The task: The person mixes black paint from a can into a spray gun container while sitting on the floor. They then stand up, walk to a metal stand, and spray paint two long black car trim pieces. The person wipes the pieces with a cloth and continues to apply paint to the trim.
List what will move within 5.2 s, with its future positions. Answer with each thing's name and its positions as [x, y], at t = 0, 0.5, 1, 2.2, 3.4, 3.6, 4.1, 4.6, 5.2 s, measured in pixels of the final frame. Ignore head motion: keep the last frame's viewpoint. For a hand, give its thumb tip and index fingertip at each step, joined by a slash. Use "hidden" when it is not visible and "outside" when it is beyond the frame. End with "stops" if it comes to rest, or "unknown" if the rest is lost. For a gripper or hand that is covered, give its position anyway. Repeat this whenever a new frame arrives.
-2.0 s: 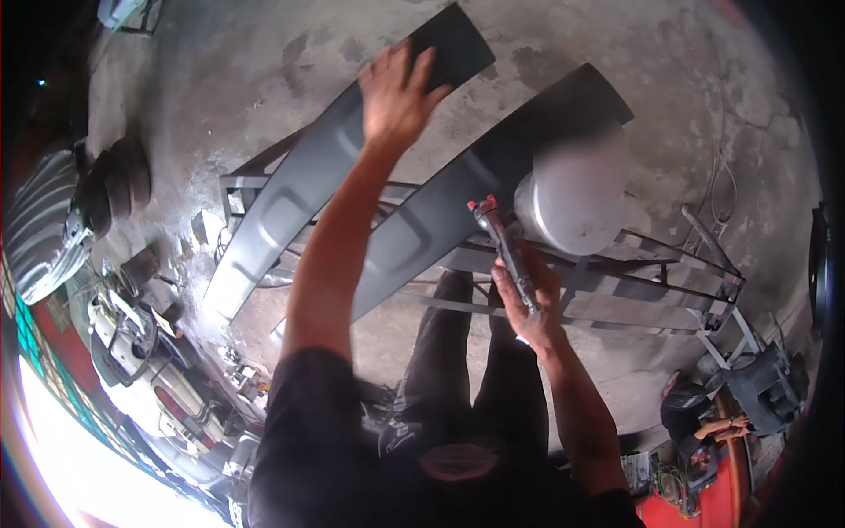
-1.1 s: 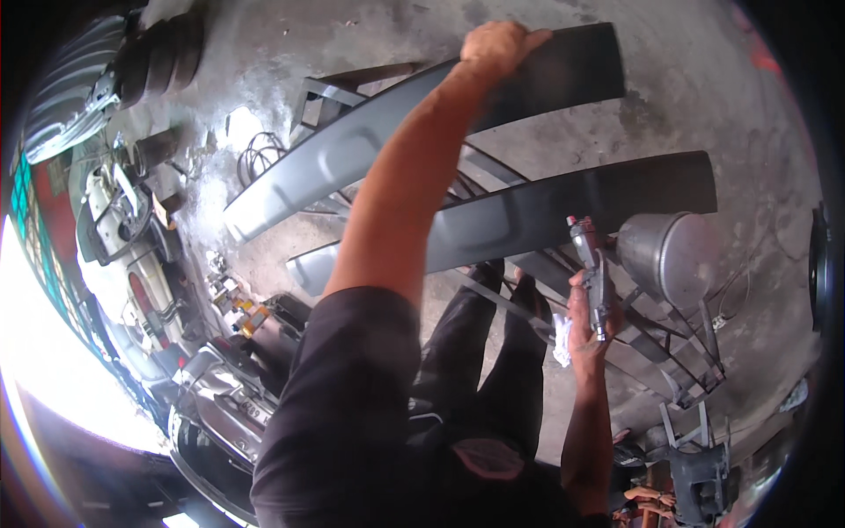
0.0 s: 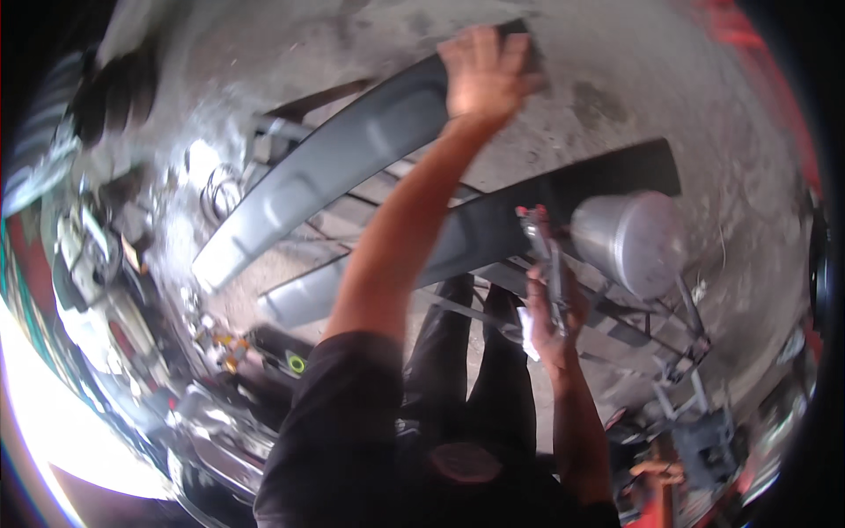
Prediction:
metal spray gun with paint cup: [565, 248] [504, 263] [466, 281] [584, 317] [468, 325] [434, 329] [415, 334] [400, 365] [339, 390]
long reddish air hose: [222, 194] [222, 194] [222, 194] [222, 194] [222, 194] [222, 194] [222, 194] [315, 349] [326, 400]
left hand: [524, 80]/[507, 38] [275, 187]/[255, 179] [329, 168]/[303, 148] [560, 216]/[563, 177] [342, 264]/[320, 252] [289, 285]/[274, 277] [300, 302]/[309, 301] [402, 296]/[416, 288] [364, 381]/[374, 373]
right hand: [531, 282]/[538, 265] [486, 301]/[486, 291] [456, 314]/[456, 302] [559, 336]/[565, 324] [467, 357]/[463, 347] [438, 358]/[427, 340] [422, 361]/[412, 346] [407, 386]/[398, 373] [364, 412]/[345, 399]

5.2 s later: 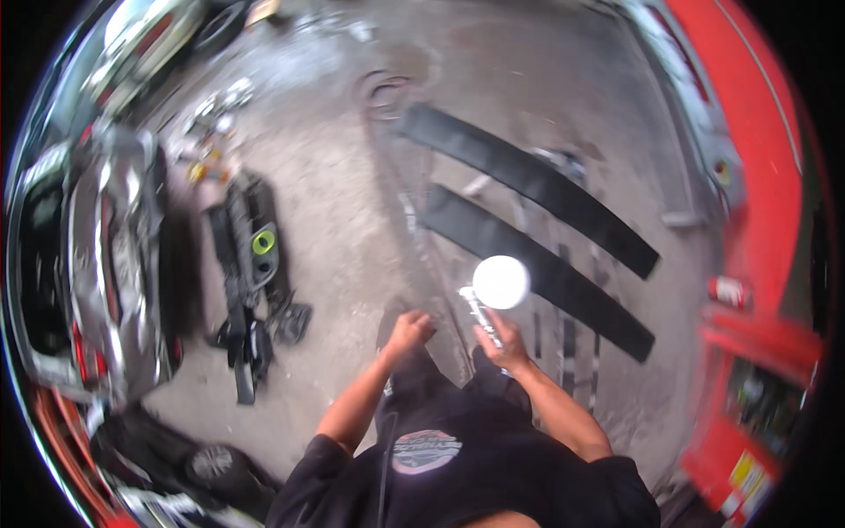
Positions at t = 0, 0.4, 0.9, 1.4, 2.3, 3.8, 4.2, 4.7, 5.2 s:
metal spray gun with paint cup: [488, 298] [388, 198] [311, 79] [296, 43] [287, 61] [409, 5] [427, 12] [425, 16] [413, 26]
crumpled blue-grey rag: hidden [243, 93] [243, 93] [243, 93] [246, 98] [463, 5] [503, 31] [512, 40] [512, 40]
long reddish air hose: [442, 297] [333, 192] [292, 61] [290, 45] [303, 54] [425, 1] [453, 25] [454, 35] [447, 53]
left hand: [426, 315]/[430, 318] [296, 286]/[304, 284] [229, 183]/[234, 184] [208, 145]/[208, 150] [237, 100]/[237, 100] outside [498, 17]/[501, 17] [441, 34]/[444, 37] [488, 40]/[502, 38]
right hand: [478, 331]/[483, 309] [379, 230]/[383, 217] [297, 103]/[302, 104] [280, 61]/[287, 62] [273, 72]/[279, 74] outside/[401, 2] outside/[423, 7] [410, 4]/[422, 10] [403, 13]/[413, 20]

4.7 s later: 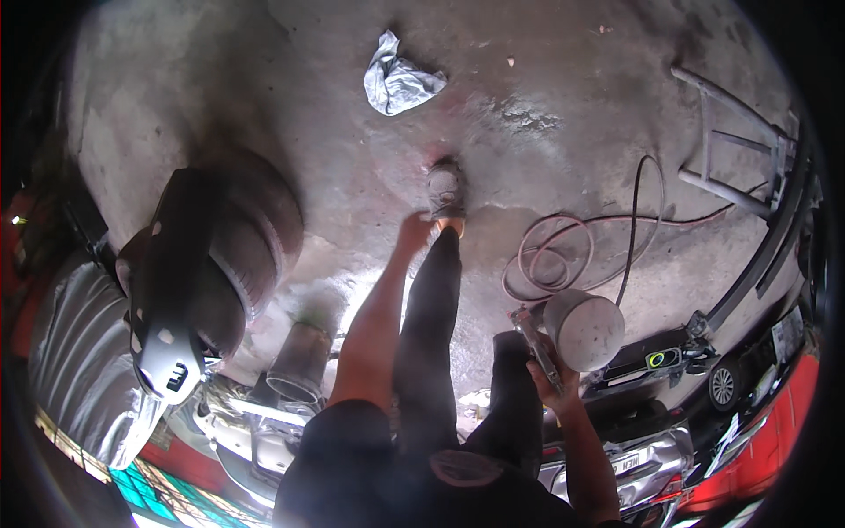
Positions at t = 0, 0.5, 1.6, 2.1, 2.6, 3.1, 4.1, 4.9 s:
metal spray gun with paint cup: [554, 335] [561, 336] [543, 317] [566, 365] [643, 446] [708, 432] [802, 334] [813, 288]
crumpled blue-grey rag: [399, 81] [399, 81] [423, 28] [437, 36] stops
long reddish air hose: [554, 255] [558, 242] [554, 229] [584, 270] [654, 417] [673, 444] [737, 414] [747, 376]
left hand: [434, 221]/[427, 209] [404, 126]/[384, 99] [439, 60]/[443, 35] [378, 319]/[371, 316] [444, 389]/[443, 377] [600, 426]/[591, 420] [740, 337]/[739, 326] [776, 265]/[769, 254]
right hand: [530, 368]/[538, 342] [532, 359]/[540, 337] [511, 335]/[521, 310] [537, 383]/[553, 358] [616, 460]/[633, 447] [688, 449]/[698, 433] [791, 354]/[794, 340] [805, 309]/[807, 299]

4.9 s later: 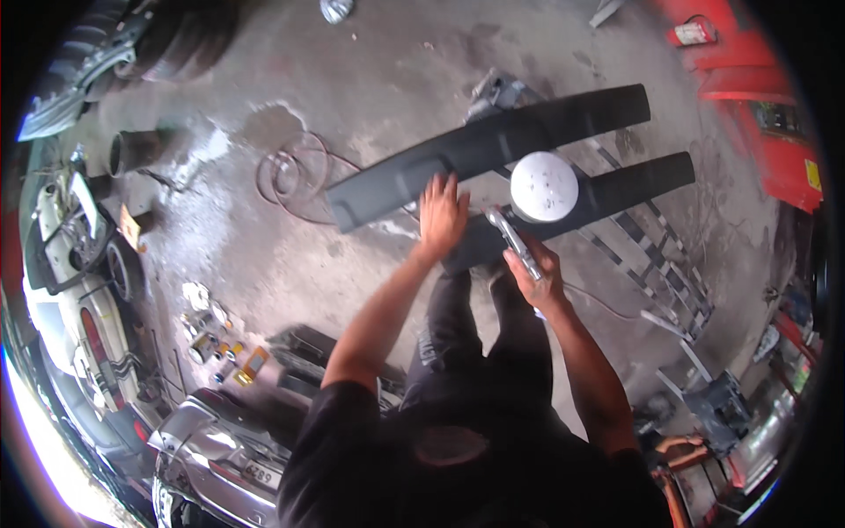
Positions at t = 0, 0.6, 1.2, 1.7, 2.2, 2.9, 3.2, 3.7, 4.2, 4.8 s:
metal spray gun with paint cup: [523, 218] [508, 194] [515, 205] [569, 204] [582, 203] [580, 236] [616, 255] [578, 266] [565, 266] [545, 276]
long reddish air hose: [296, 176] [310, 155] [325, 149] [358, 143] [394, 136] [426, 141] [417, 153] [434, 161] [386, 181] [365, 209]
left hand: [463, 200]/[450, 182] [373, 169]/[363, 171] [345, 193]/[319, 186] [540, 144]/[527, 113] [504, 146]/[489, 117] [507, 175]/[493, 146] [597, 212]/[599, 182] [494, 228]/[480, 202] [537, 229]/[524, 203] [462, 222]/[442, 208]
right hand: [507, 255]/[510, 236] [498, 225]/[498, 213] [504, 233]/[506, 223] [551, 226]/[554, 213] [564, 224]/[566, 216] [567, 257]/[571, 245] [598, 274]/[601, 263] [575, 287]/[577, 277] [561, 291]/[560, 280] [539, 302]/[540, 290]

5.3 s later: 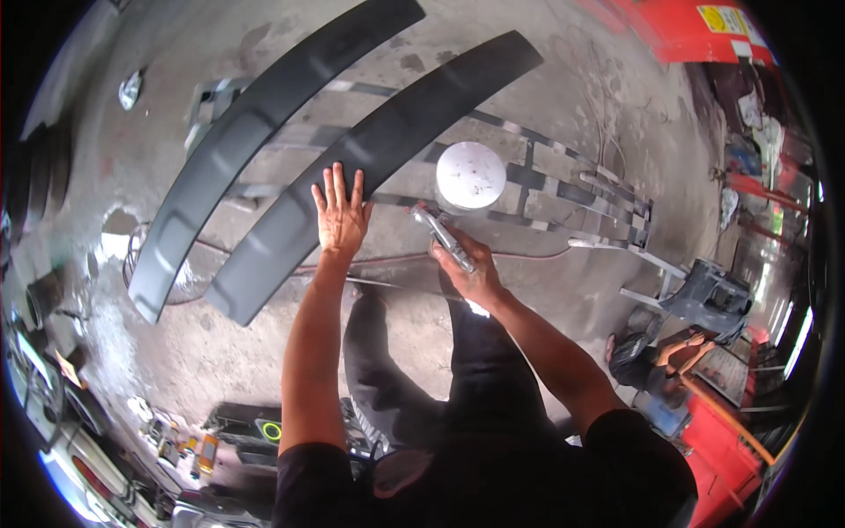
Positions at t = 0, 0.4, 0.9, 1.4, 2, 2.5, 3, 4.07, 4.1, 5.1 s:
metal spray gun with paint cup: [452, 211] [525, 152] [571, 129] [590, 115] [607, 137] [568, 177] [401, 385] [350, 462] [349, 463] [373, 492]
long reddish air hose: [218, 251] [297, 156] [357, 114] [426, 77] [478, 151] [439, 237] [332, 431] [333, 464] [332, 465] [330, 486]
right hand: [438, 253]/[439, 233] [511, 182]/[509, 168] [558, 147]/[557, 135] [573, 128]/[572, 119] [589, 154]/[590, 144] [571, 223]/[565, 204] [455, 404]/[430, 384] [390, 468]/[399, 450] [391, 469]/[400, 451] [424, 468]/[437, 455]

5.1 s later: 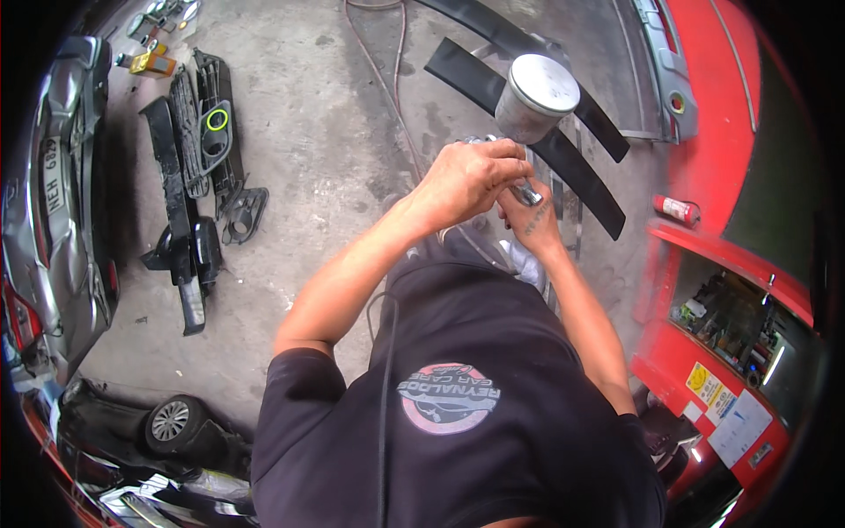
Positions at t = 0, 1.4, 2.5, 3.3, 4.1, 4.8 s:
metal spray gun with paint cup: [524, 132] [581, 135] hidden hidden hidden [769, 86]
long reddish air hose: [399, 112] [453, 107] outside hidden outside [669, 24]
left hand: [502, 180]/[524, 170] [456, 233]/[455, 222] outside unknown
right hand: [496, 186]/[502, 197] [546, 156]/[544, 154] unknown

